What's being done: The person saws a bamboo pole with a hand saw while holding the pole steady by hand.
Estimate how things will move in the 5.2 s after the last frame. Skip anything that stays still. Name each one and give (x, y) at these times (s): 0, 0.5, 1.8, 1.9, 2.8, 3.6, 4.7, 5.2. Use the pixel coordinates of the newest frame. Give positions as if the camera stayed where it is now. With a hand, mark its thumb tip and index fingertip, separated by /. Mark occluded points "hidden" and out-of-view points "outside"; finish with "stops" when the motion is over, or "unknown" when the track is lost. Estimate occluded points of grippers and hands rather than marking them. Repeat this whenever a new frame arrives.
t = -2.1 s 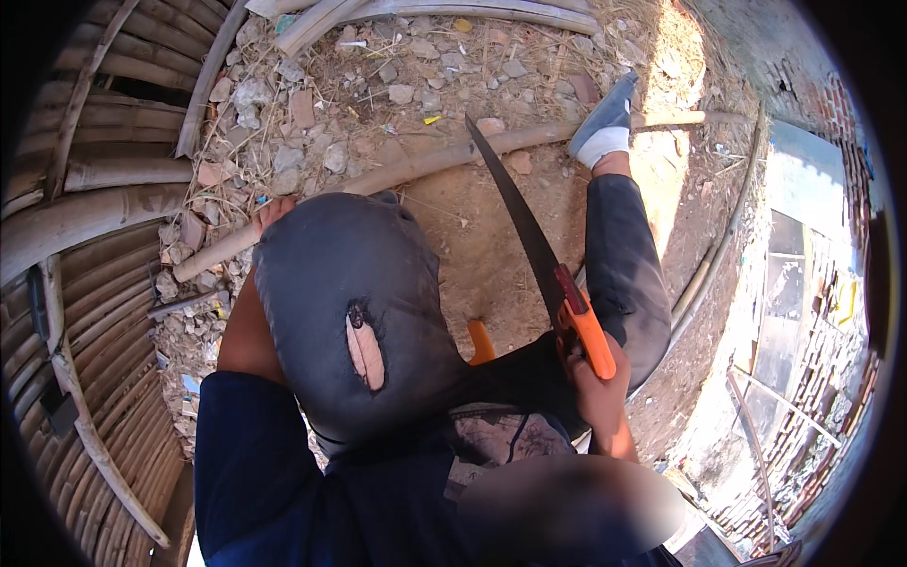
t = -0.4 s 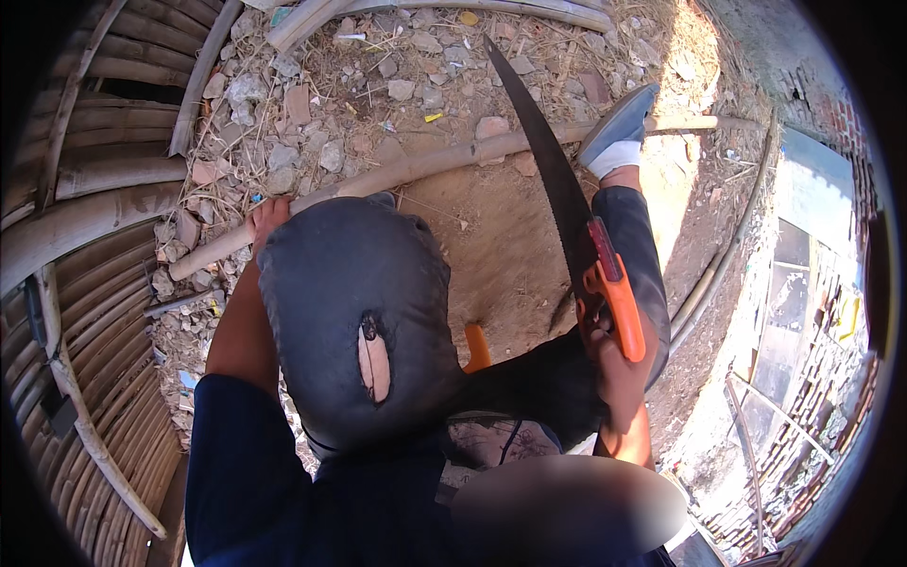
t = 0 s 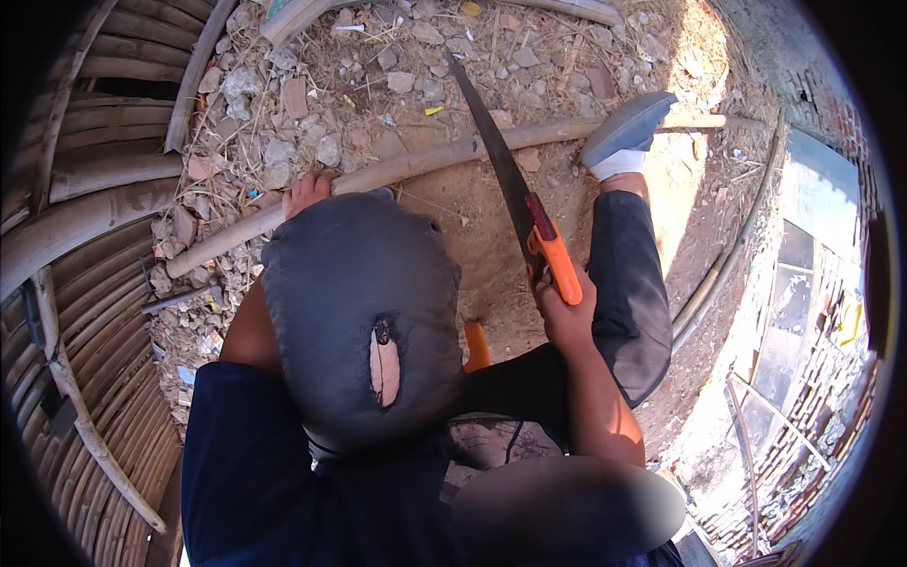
hand saw with orange handle: (527, 213) (530, 237) (551, 293) (560, 282) (520, 213) (533, 251) (567, 312) (573, 298)
right hand: (541, 285)/(543, 279) (544, 314)/(545, 303) (578, 386)/(578, 379) (598, 381)/(597, 373) (559, 273)/(536, 273) (572, 313)/(578, 284) (599, 426)/(603, 398) (606, 403)/(607, 390)

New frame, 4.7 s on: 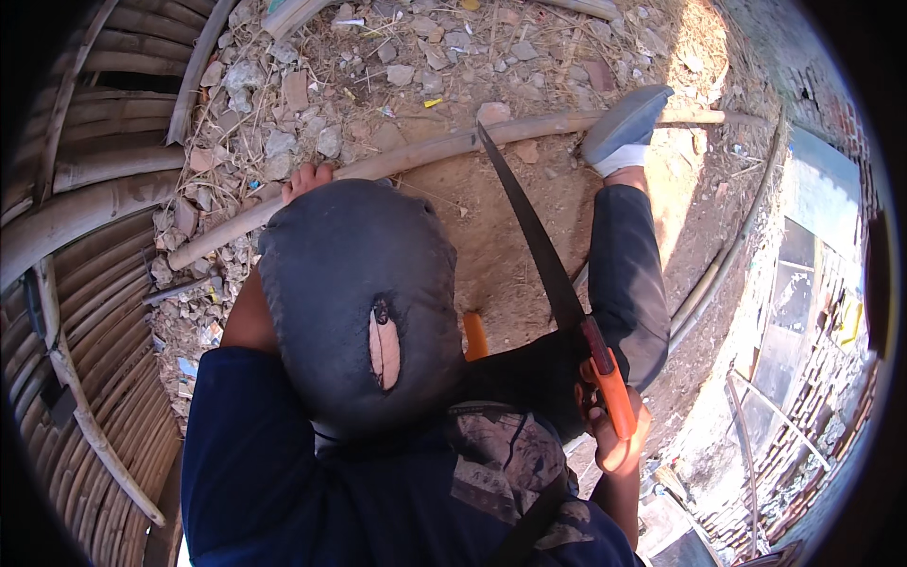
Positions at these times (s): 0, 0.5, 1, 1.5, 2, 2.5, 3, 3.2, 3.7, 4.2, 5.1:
hand saw with orange handle: (564, 301) (570, 287) (558, 283) (566, 286) (610, 306) (565, 285) (551, 267) (553, 269) (556, 261) (554, 254) (538, 236)
long bamboo pole: (456, 145) (458, 143) (453, 144) (454, 145) (468, 139) (463, 127) (456, 129) (454, 129) (451, 128) stops
left hand: (341, 189)/(329, 169) (341, 188)/(329, 168) (340, 187)/(329, 167) (342, 187)/(329, 168) (306, 197)/(300, 181) (304, 193)/(298, 171) (307, 188)/(295, 168) (309, 190)/(296, 168) (313, 193)/(296, 170) (317, 186)/(298, 167) (315, 180)/(294, 165)
right hand: (597, 415)/(601, 388) (604, 392)/(605, 379) (587, 383)/(591, 368) (617, 389)/(611, 375) (623, 423)/(629, 406) (585, 389)/(590, 375) (576, 363)/(579, 350) (581, 371)/(581, 350) (591, 355)/(592, 343) (580, 349)/(584, 334) (564, 332)/(565, 316)

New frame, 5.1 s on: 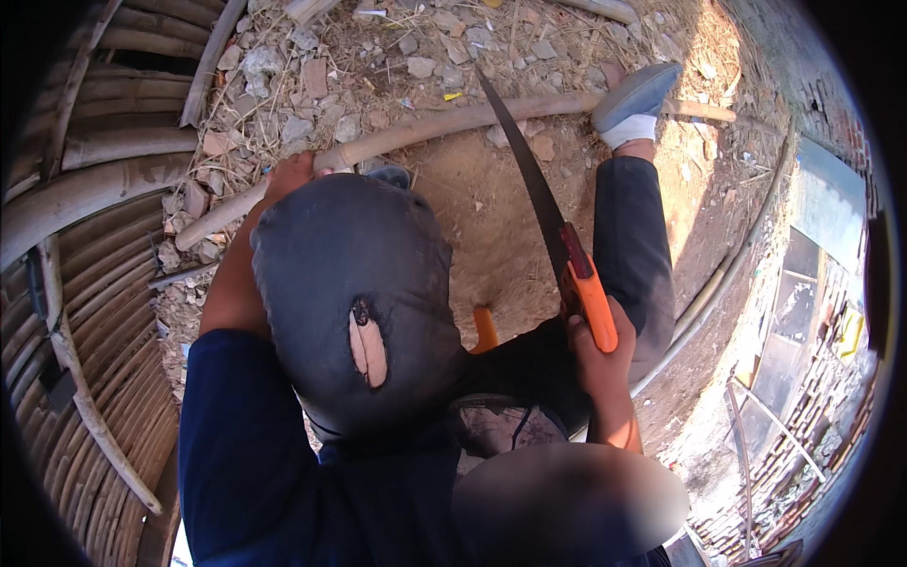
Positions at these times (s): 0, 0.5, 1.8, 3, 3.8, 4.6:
hand saw with orange handle: (556, 234) (570, 247) (530, 200) (576, 220) (580, 265) (555, 245)
long bamboo pole: (468, 118) (465, 115) (466, 122) (464, 123) (488, 138) (477, 137)
left hand: (330, 170)/(309, 154) (329, 175)/(313, 161) (328, 180)/(310, 163) (327, 182)/(312, 167) (323, 179)/(312, 166) (368, 183)/(340, 156)
right hand: (577, 330)/(578, 314) (600, 342)/(595, 323) (553, 284)/(551, 270) (597, 316)/(595, 297) (589, 372)/(592, 365) (574, 335)/(574, 322)

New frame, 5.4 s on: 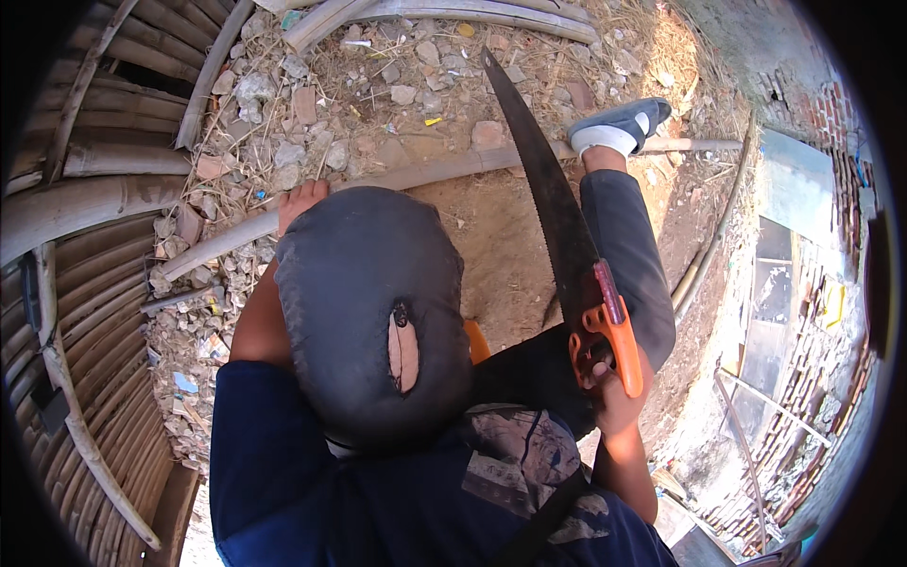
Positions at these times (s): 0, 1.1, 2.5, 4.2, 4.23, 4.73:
hand saw with orange handle: (574, 255) (541, 256) (533, 239) (511, 208) (513, 213) (525, 222)
long bamboo pole: (465, 163) (458, 138) (452, 140) (447, 142) stops
left hand: (333, 203)/(323, 185) (350, 171)/(315, 163) stops
right hand: (601, 365)/(603, 358) (568, 346)/(565, 331) (558, 318)/(553, 304) (536, 288)/(531, 282) (539, 295)/(534, 290) (554, 298)/(550, 292)

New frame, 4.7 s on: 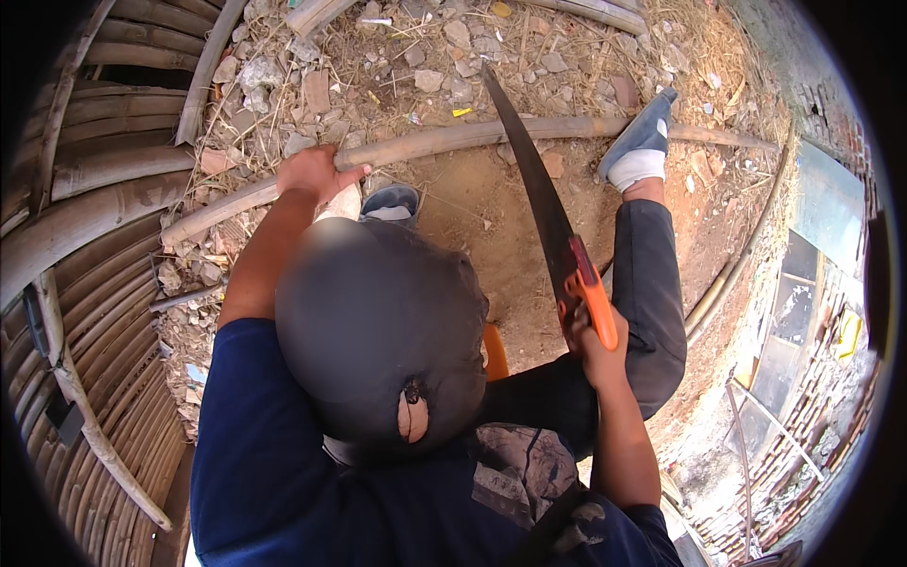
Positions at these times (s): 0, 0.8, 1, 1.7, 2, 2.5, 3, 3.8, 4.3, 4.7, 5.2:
hand saw with orange handle: (558, 235) (537, 203) (554, 237) (550, 243) (539, 213) (615, 234) (656, 291) (685, 343) (619, 326) (626, 291) (638, 292)
long bamboo pole: (478, 135) (479, 130) (474, 129) (476, 135) (480, 127) (673, 122) stops
short cut bamboo piece: hidden hidden hidden hidden hidden (340, 196) (328, 189) hidden hidden (303, 191) (276, 244)
left hand: (371, 167)/(333, 154) (374, 169)/(335, 155) (368, 168)/(330, 153) (367, 173)/(329, 157) (375, 180)/(336, 170) (375, 200)/(336, 202) (356, 201)/(337, 197) (360, 192)/(336, 191) (372, 199)/(344, 201) (323, 238)/(285, 242) (292, 296)/(259, 290)
right hand: (581, 323)/(577, 317) (548, 288)/(548, 283) (571, 307)/(568, 306) (566, 323)/(560, 301) (556, 293)/(552, 288) (617, 346)/(620, 336) (633, 412)/(639, 404) (661, 403)/(662, 401) (574, 379)/(589, 368) (560, 372)/(570, 364) (641, 379)/(642, 371)

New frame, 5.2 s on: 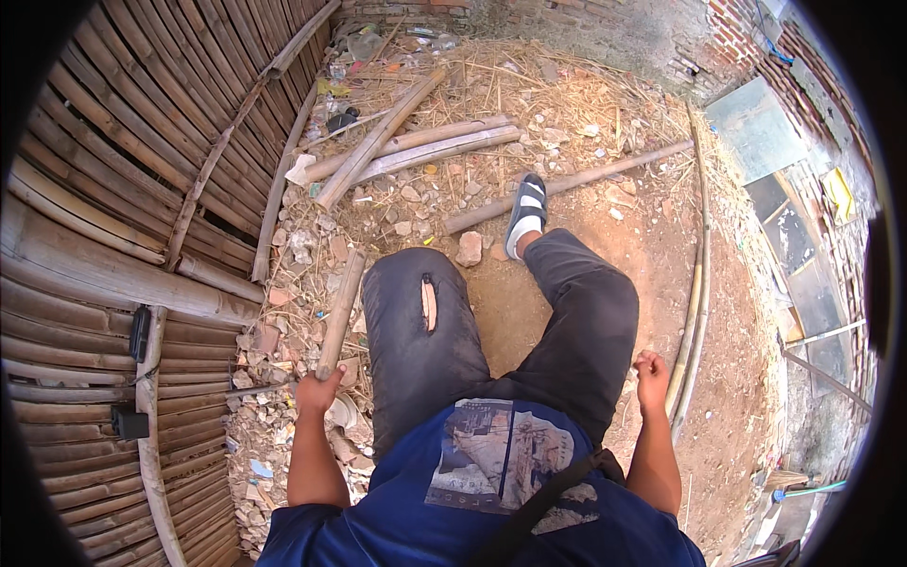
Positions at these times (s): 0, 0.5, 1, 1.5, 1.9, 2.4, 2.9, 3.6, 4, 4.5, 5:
hand saw with orange handle: (613, 314) (615, 304) (618, 293) stops
long bamboo pole: (574, 180) (574, 180) (574, 180) (574, 180) (574, 180) (574, 180) (574, 180) (569, 187) (539, 197) (503, 226) (507, 226)
short cut bamboo piece: (329, 357) (312, 292) (412, 156) (453, 170) stops
left hand: (345, 369)/(319, 379) (347, 290)/(308, 295) (477, 149)/(440, 121) (385, 217)/(366, 212) (323, 301)/(310, 297) (350, 247)/(340, 240) (417, 245)/(407, 236) (462, 246)/(453, 228) (408, 267)/(400, 252) (341, 324)/(329, 300) (367, 312)/(357, 293)
right hand: (643, 359)/(641, 355) (604, 249)/(607, 229) (596, 257)/(599, 233) (588, 257)/(586, 235) (584, 255)/(581, 235) (578, 257)/(576, 239) (583, 265)/(580, 247) (591, 264)/(588, 247) (594, 263)/(590, 245) (589, 256)/(584, 239) (585, 248)/(581, 233)

